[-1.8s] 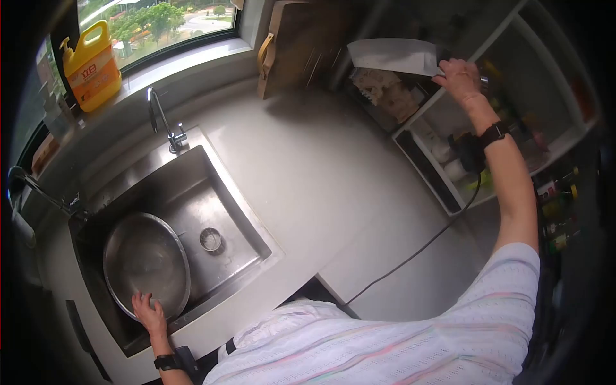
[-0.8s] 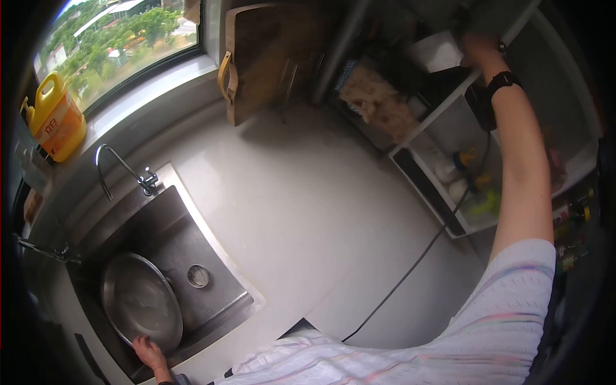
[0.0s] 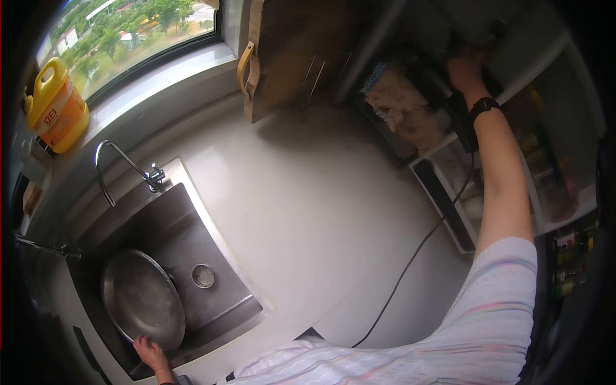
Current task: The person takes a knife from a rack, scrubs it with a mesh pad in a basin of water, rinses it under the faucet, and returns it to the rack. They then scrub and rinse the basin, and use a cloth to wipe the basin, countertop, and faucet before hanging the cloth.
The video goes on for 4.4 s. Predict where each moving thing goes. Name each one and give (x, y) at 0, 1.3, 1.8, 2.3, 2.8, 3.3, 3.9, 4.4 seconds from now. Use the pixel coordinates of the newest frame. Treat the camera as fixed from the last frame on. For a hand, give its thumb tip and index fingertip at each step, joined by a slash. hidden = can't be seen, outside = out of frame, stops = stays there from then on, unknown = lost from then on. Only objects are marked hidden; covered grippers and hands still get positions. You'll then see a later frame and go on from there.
cleaver with black handle: (86, 350) (86, 350) (86, 350) (89, 356) (93, 335) (126, 318) (118, 319) (121, 316)
gray mesh scrubbing pad: hidden hidden (118, 313) (133, 301) (145, 295) (109, 315) (143, 279) (120, 290)
left hand: (151, 345)/(146, 339) (150, 341)/(147, 336) (105, 370)/(98, 364) (106, 383)/(103, 377) (115, 369)/(113, 363) (138, 346)/(138, 340) stops
right hand: (455, 66)/(455, 61) (232, 106)/(251, 90) (143, 277)/(147, 258) (154, 313)/(148, 306) (154, 287)/(153, 283) (122, 320)/(118, 316) (156, 277)/(158, 273) (121, 281)/(123, 278)

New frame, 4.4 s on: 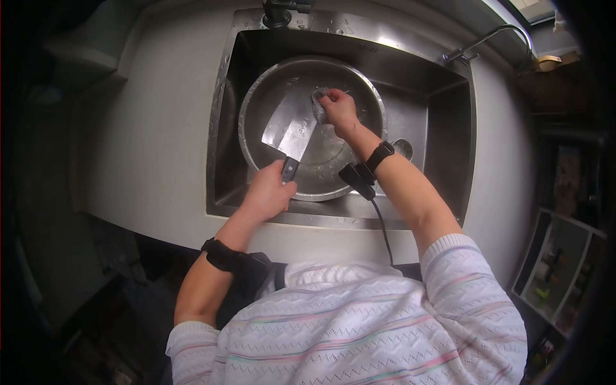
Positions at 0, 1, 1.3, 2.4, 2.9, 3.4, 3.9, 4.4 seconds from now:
cleaver with black handle: (293, 132) (265, 123) (271, 118) (317, 132) (312, 139) (330, 126) (354, 80) outside
gray mesh scrubbing pad: (320, 105) (321, 107) (295, 163) hidden hidden (290, 161) hidden hidden
left hand: (293, 185)/(291, 176) (259, 170)/(264, 166) (266, 164)/(268, 162) (282, 132)/(292, 139) (275, 148)/(290, 148) (286, 181)/(289, 185) (357, 176)/(355, 169) outside
right hand: (319, 97)/(318, 95) (323, 108)/(318, 103) (300, 164)/(287, 154) (339, 159)/(342, 171) (341, 167)/(343, 178) (351, 161)/(351, 169) (362, 122)/(342, 128) unknown

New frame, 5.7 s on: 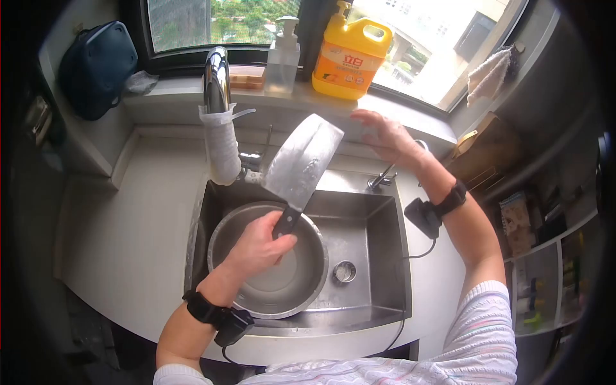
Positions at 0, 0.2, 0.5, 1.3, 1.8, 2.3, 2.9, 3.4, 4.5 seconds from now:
cleaver with black handle: (300, 171) (249, 247) (206, 277) (220, 269) (245, 278) (246, 277) (249, 280) (250, 274) (250, 257)
gray mesh scrubbing pad: hidden hidden hidden (259, 266) (251, 255) (246, 253) (259, 256) (269, 239) (278, 246)
left hand: (294, 239)/(294, 230) (241, 307)/(244, 296) (213, 331)/(212, 321) (229, 314)/(227, 309) (252, 316)/(252, 311) (251, 314)/(249, 310) (254, 317)/(251, 313) (252, 316)/(249, 311) (244, 306)/(238, 300)
right hand: (365, 135)/(353, 115) (331, 234)/(319, 224) (255, 277)/(247, 264) (273, 263)/(264, 253) (264, 272)/(247, 253) (262, 267)/(245, 247) (268, 278)/(254, 258) (279, 236)/(273, 233) (264, 239)/(261, 236)

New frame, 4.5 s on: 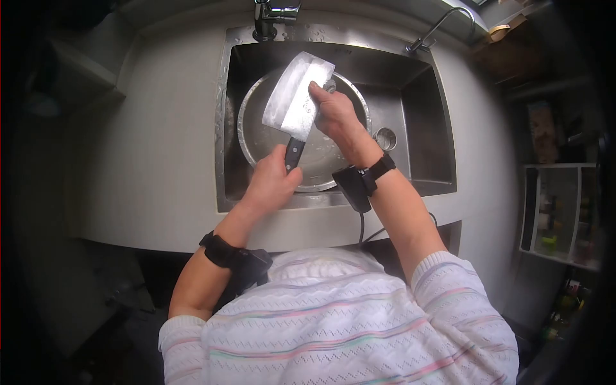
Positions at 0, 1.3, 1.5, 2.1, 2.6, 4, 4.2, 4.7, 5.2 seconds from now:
cleaver with black handle: (297, 104) (299, 117) (292, 106) (311, 97) (301, 89) (269, 101) (270, 102) (265, 101) (269, 97)
gray mesh scrubbing pad: (328, 90) (324, 99) (306, 105) (314, 127) (307, 124) (313, 121) (311, 132) (308, 114) (315, 134)
left hand: (293, 166)/(285, 161) (295, 177)/(290, 171) (289, 164)/(285, 158) (293, 167)/(295, 152) (311, 152)/(300, 134) (285, 101)/(289, 101) (286, 103)/(291, 101) (278, 96)/(286, 96) (270, 98)/(281, 97)
right hand: (311, 84)/(306, 84) (317, 83)/(315, 84) (299, 97)/(295, 100) (307, 134)/(298, 125) (297, 132)/(292, 128) (309, 138)/(313, 132) (309, 130)/(311, 131) (308, 131)/(314, 122) (314, 147)/(323, 147)

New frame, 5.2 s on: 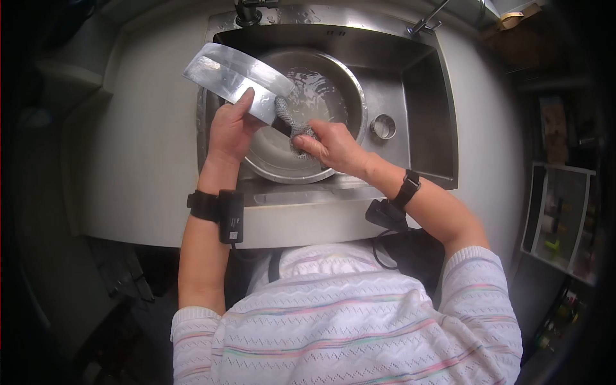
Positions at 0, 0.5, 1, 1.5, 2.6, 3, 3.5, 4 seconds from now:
cleaver with black handle: (246, 87) (258, 83) (296, 119) (297, 119) (279, 109) (268, 110) (272, 118) (272, 127)
gray mesh scrubbing pad: (297, 125) (328, 105) (288, 55) (305, 60) (295, 106) (280, 107) (291, 97) (299, 94)
left hand: (247, 88)/(260, 85) (281, 109)/(281, 111) (296, 147)/(291, 150) (294, 159)/(289, 161) (287, 170)/(285, 161) (279, 168)/(274, 159) (279, 174)/(275, 168) (276, 183)/(275, 176)
right hand: (296, 141)/(307, 139) (334, 103)/(335, 104) (288, 75)/(281, 56) (308, 57)/(305, 53) (299, 76)/(298, 89) (287, 76)/(283, 97) (297, 70)/(292, 89) (308, 71)/(304, 86)

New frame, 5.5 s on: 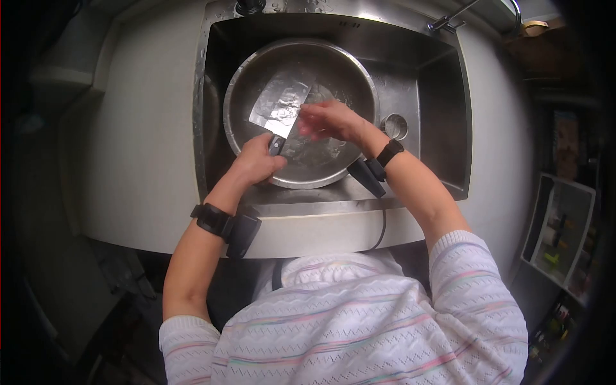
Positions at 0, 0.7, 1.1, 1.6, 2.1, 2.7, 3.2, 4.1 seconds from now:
cleaver with black handle: (281, 111) (380, 88) (357, 88) (271, 115) (272, 113) (263, 110) (262, 97) (263, 87)
left hand: (285, 162)/(277, 155) (287, 111)/(278, 102) (313, 137)/(307, 123) (274, 168)/(269, 162) (268, 171)/(262, 165) (262, 181)/(257, 171) (265, 156)/(260, 150) (263, 72)/(264, 72)
right hand: (303, 108)/(301, 116) (363, 98)/(358, 106) (349, 91)/(342, 101) (325, 99)/(329, 102) (340, 106)/(335, 93) outside (306, 41)/(292, 17) (267, 97)/(261, 77)

